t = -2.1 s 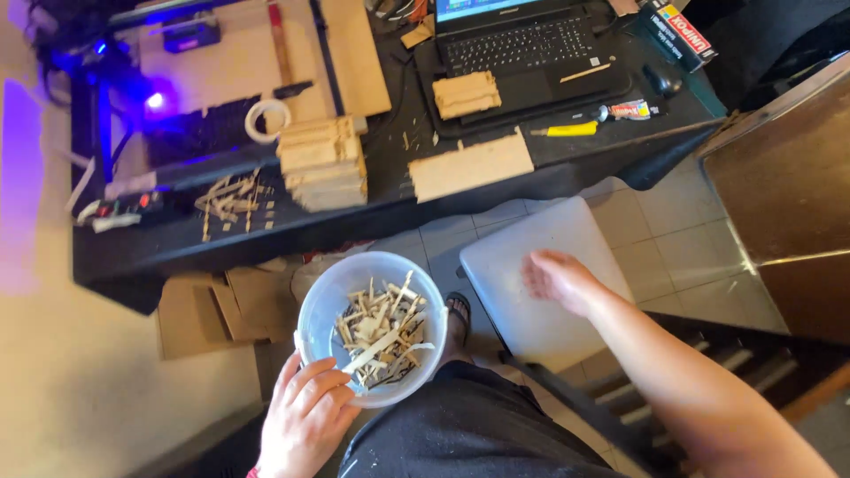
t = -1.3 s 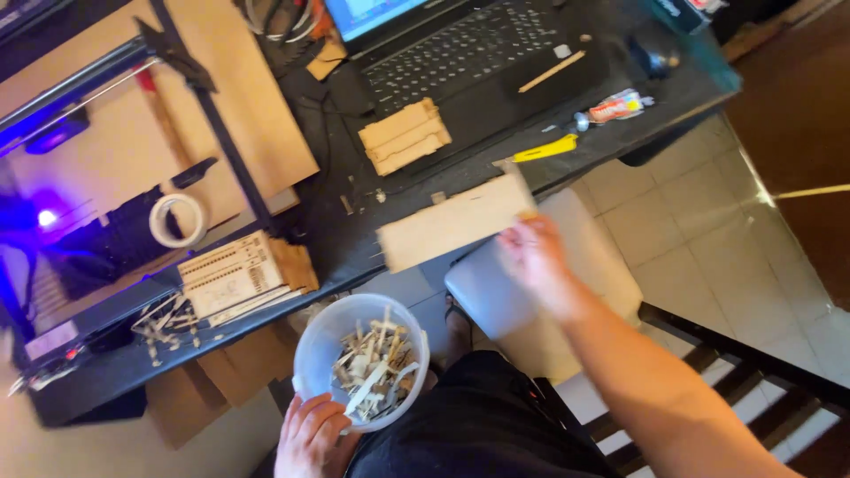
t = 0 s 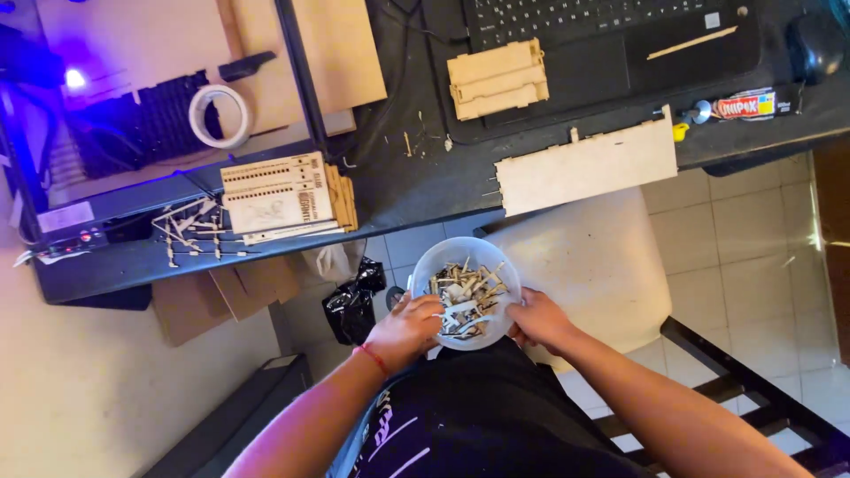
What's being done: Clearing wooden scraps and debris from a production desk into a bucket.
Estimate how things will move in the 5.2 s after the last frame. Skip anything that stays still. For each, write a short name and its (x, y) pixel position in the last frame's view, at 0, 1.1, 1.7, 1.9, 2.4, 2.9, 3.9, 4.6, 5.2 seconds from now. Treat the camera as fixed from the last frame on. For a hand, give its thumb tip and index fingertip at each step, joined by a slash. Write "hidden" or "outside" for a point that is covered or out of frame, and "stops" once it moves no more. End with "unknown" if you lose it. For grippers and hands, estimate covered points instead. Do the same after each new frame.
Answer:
translucent plastic bucket: (465, 293) (459, 256) (460, 252) (462, 251) (466, 252) (471, 252) (473, 261) stops
stack of engraved wooden panels: (284, 198) (284, 198) (284, 198) (284, 198) (284, 198) (284, 198) (292, 197) (298, 200) (358, 198)
left hand: (444, 343)/(438, 330) (446, 189)/(459, 179) (459, 204)/(456, 163) (456, 223)/(457, 187) (475, 257)/(479, 209) (473, 254)/(465, 206) (235, 198)/(254, 196) (251, 203)/(261, 201) (308, 210)/(308, 205)
right hand: (506, 308)/(505, 297) (496, 262)/(500, 267) (498, 255)/(503, 259) (498, 254)/(505, 254) (502, 250)/(504, 248) (504, 254)/(505, 252) (513, 261)/(520, 246) stops

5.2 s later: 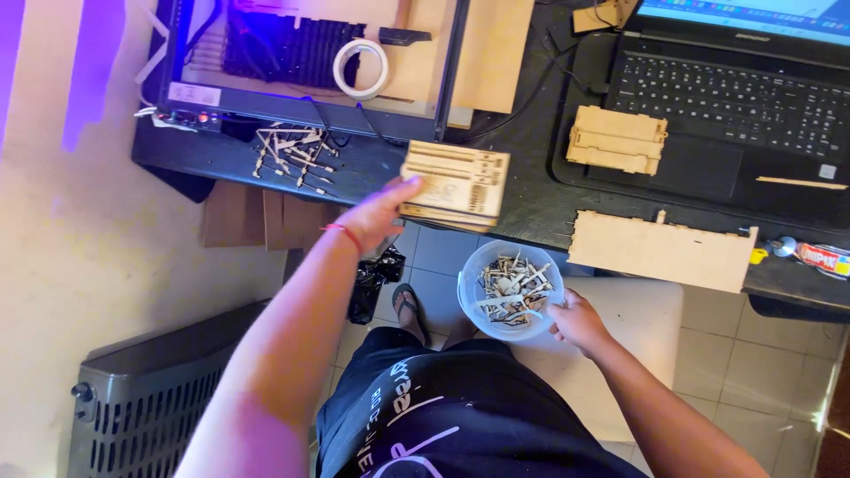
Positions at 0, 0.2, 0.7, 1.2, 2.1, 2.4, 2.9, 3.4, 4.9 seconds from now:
translucent plastic bucket: (511, 291) (511, 290) (481, 294) (415, 286) (339, 237) (332, 233) (341, 232) (346, 229) (333, 246)
stack of engraved wooden panels: (454, 185) (478, 185) (496, 188) stops
pile of thin wooden scraps: (294, 155) (294, 155) (294, 155) (294, 155) (296, 151) (302, 156) (317, 165) (326, 184) (347, 236)
left hand: (425, 173)/(409, 171) (450, 177)/(429, 176) (424, 200)/(422, 186) (264, 223)/(270, 185) (295, 175)/(303, 125) (301, 183)/(306, 135) (318, 194)/(315, 148) (318, 225)/(328, 188) (359, 269)/(367, 255)
right hand: (551, 307)/(562, 297) (550, 308)/(561, 296) (518, 311)/(533, 298) (450, 298)/(464, 286) (360, 252)/(375, 253) (355, 247)/(368, 249) (362, 237)/(373, 238) (370, 234)/(380, 234) (361, 259)/(378, 253)

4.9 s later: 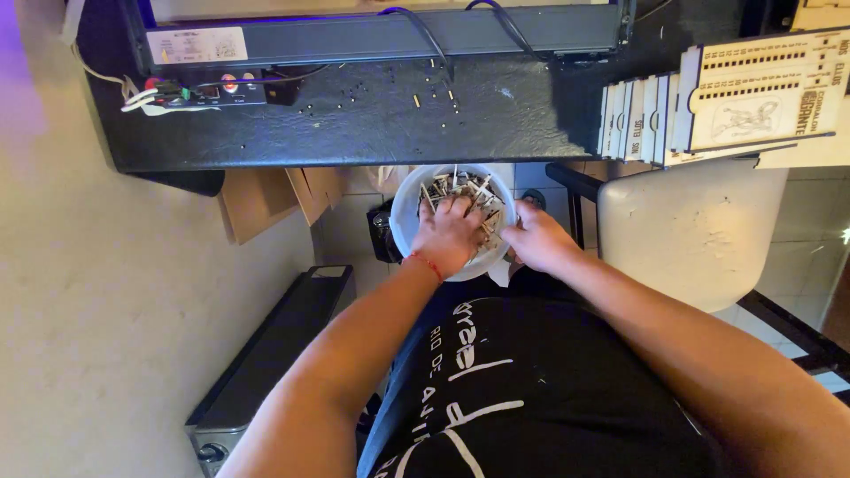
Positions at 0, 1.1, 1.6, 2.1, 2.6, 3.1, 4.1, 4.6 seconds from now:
translucent plastic bucket: (453, 219) (463, 218) (467, 215) (469, 216) (470, 217) (470, 218) (462, 209) (463, 209)
left hand: (485, 236)/(481, 214) (424, 84)/(384, 66) (430, 75)/(395, 71) (428, 74)/(392, 70) (440, 82)/(412, 68) (461, 114)/(439, 70) (444, 113)/(425, 73) (444, 139)/(446, 79)
right hand: (507, 230)/(509, 212) (510, 225)/(513, 207) (511, 223)/(516, 210) (513, 223)/(519, 204) (515, 226)/(521, 206) (515, 228)/(526, 202) (508, 219)/(511, 206) (508, 220)/(510, 207)

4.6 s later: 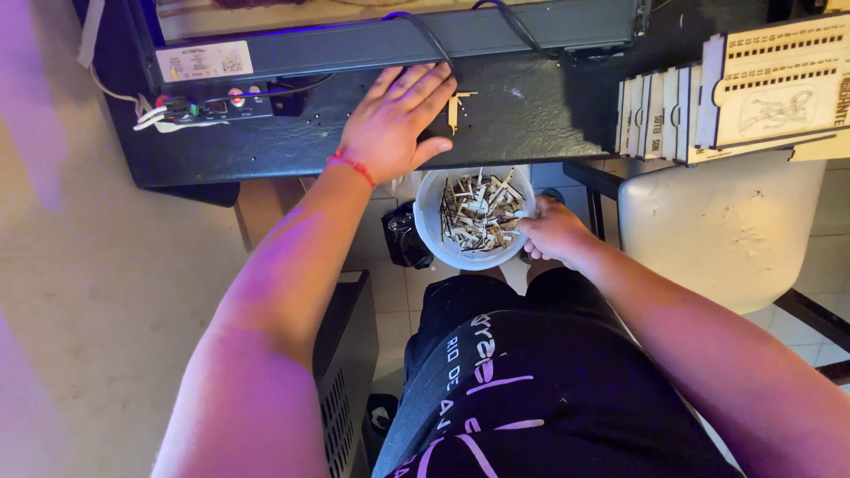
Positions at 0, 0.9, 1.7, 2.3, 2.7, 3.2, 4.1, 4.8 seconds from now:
small wooden offcut: (457, 109) (461, 153) hidden hidden hidden hidden hidden hidden
left hand: (452, 143)/(452, 82) (483, 165)/(465, 95) (497, 194)/(494, 125) (495, 179)/(479, 110) (516, 199)/(530, 143) (458, 130)/(406, 72) (479, 97)/(442, 64) (456, 90)/(410, 57)
right hand: (521, 224)/(523, 210) (518, 209)/(519, 200) (527, 201)/(525, 197) (527, 205)/(527, 195) (529, 206)/(532, 193) stops

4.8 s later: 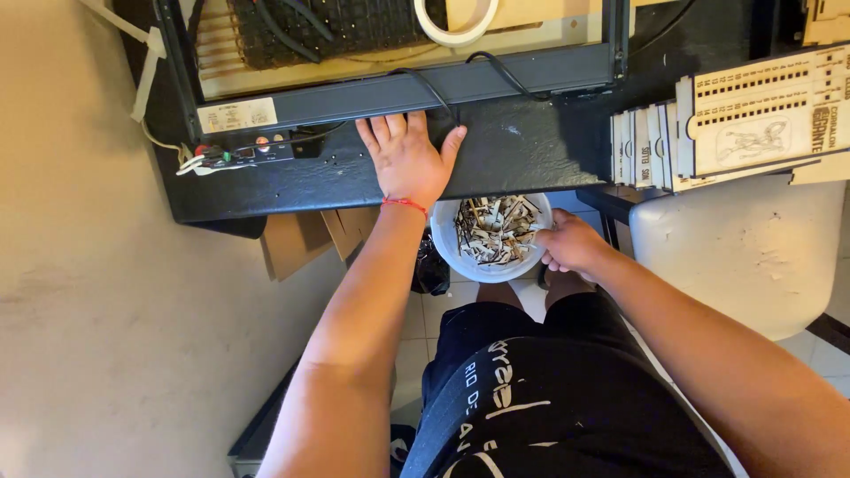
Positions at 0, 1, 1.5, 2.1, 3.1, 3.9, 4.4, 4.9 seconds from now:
translucent plastic bucket: (491, 232) (473, 233) stops
left hand: (460, 133)/(418, 106) (449, 122)/(416, 104) (427, 119)/(395, 110) (410, 135)/(372, 115) (395, 110)/(356, 117) (406, 119)/(377, 106) (423, 120)/(397, 102) (415, 118)/(382, 112)
right hand: (539, 236)/(544, 224) (519, 240)/(522, 231) (522, 239)/(528, 228) (519, 238)/(526, 227) (518, 236)/(528, 224) (519, 239)/(524, 228) stops

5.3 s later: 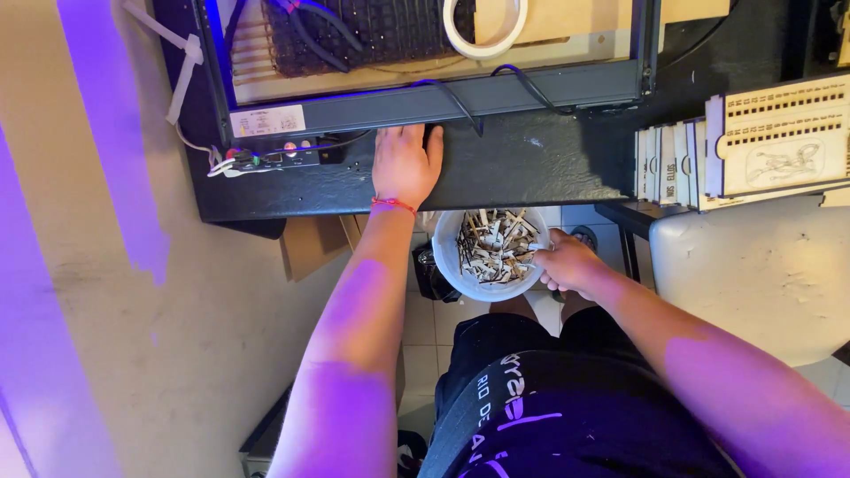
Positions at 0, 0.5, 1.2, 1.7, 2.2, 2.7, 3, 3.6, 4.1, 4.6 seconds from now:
translucent plastic bucket: (493, 250) (491, 250) (490, 251) (477, 244) (477, 247) (478, 246) (477, 246) (479, 247) stops
left hand: (435, 132)/(420, 118) (455, 144)/(433, 122) (460, 146)/(443, 121) (465, 143)/(438, 122) (466, 140)/(436, 118) (463, 143)/(442, 121) (461, 144)/(442, 116) (443, 180)/(418, 140) (425, 192)/(390, 155) (419, 186)/(368, 147)
right hand: (536, 254)/(540, 247) (535, 252)/(541, 243) (533, 252)/(538, 244) (520, 247)/(523, 248) (519, 252)/(521, 250) (519, 252)/(523, 257) (517, 253)/(522, 254) (522, 252)/(527, 244) (527, 250)/(534, 239) (528, 251)/(538, 240)

